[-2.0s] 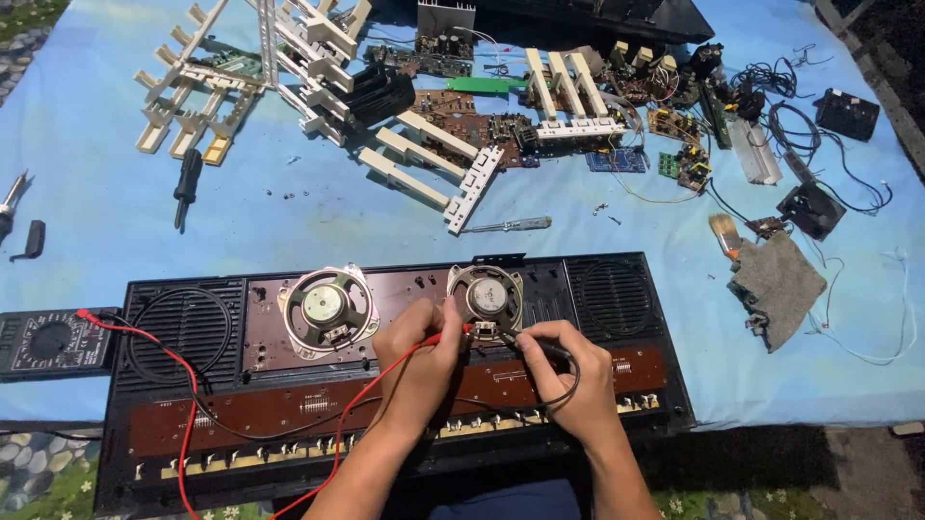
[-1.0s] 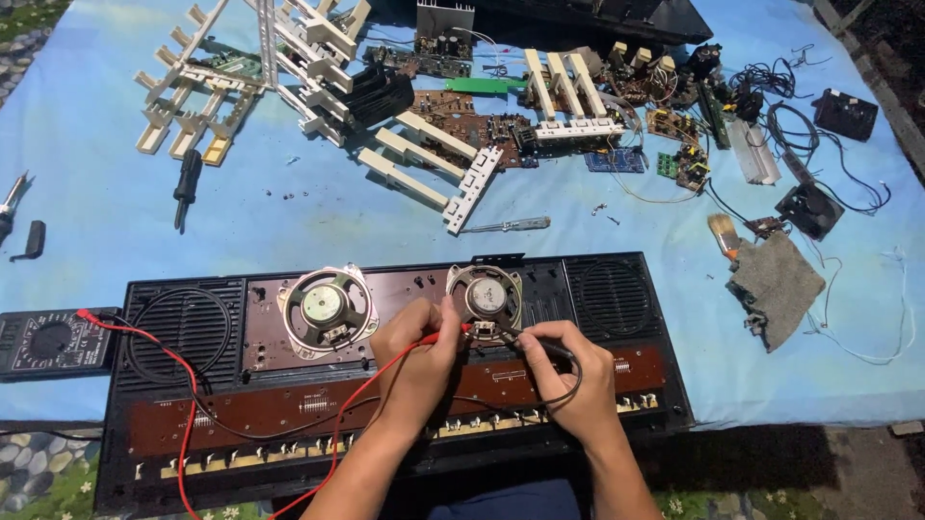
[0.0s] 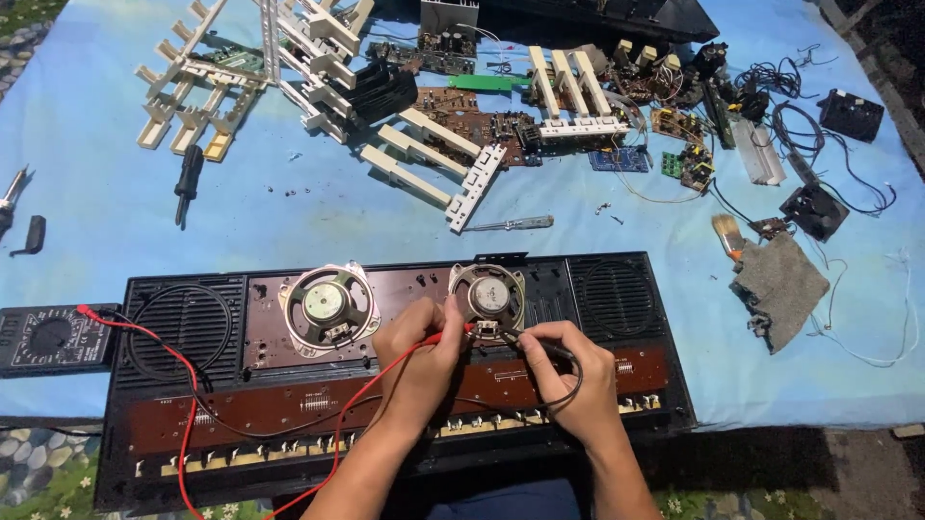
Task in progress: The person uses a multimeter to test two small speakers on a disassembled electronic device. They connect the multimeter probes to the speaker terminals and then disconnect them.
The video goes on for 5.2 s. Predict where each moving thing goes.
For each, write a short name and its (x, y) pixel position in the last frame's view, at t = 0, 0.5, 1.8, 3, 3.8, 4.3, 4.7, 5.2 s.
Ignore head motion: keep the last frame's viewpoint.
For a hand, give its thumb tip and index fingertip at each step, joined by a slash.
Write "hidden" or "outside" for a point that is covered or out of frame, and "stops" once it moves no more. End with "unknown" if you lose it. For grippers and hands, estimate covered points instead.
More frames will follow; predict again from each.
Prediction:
red multimeter probe: (449, 334) (451, 335) (318, 371) (343, 336) (460, 266) (470, 272) stops
black multimeter probe: (539, 345) (546, 343) (513, 261) (597, 282) (550, 262) stops
small speaker with grey magnet: (488, 298) (488, 298) (484, 300) (605, 288) (636, 290) stops
left hand: (449, 302)/(445, 336) (451, 303)/(448, 338) (308, 336)/(308, 375) (352, 291)/(355, 332) (476, 235)/(459, 267) (481, 249)/(470, 272) stops
right hand: (527, 342)/(528, 336) (537, 338)/(536, 330) (492, 320)/(512, 295) (595, 271)/(586, 266) (542, 254)/(533, 256) (545, 249)/(536, 254) (534, 258)/(534, 259) (538, 251)/(537, 258)

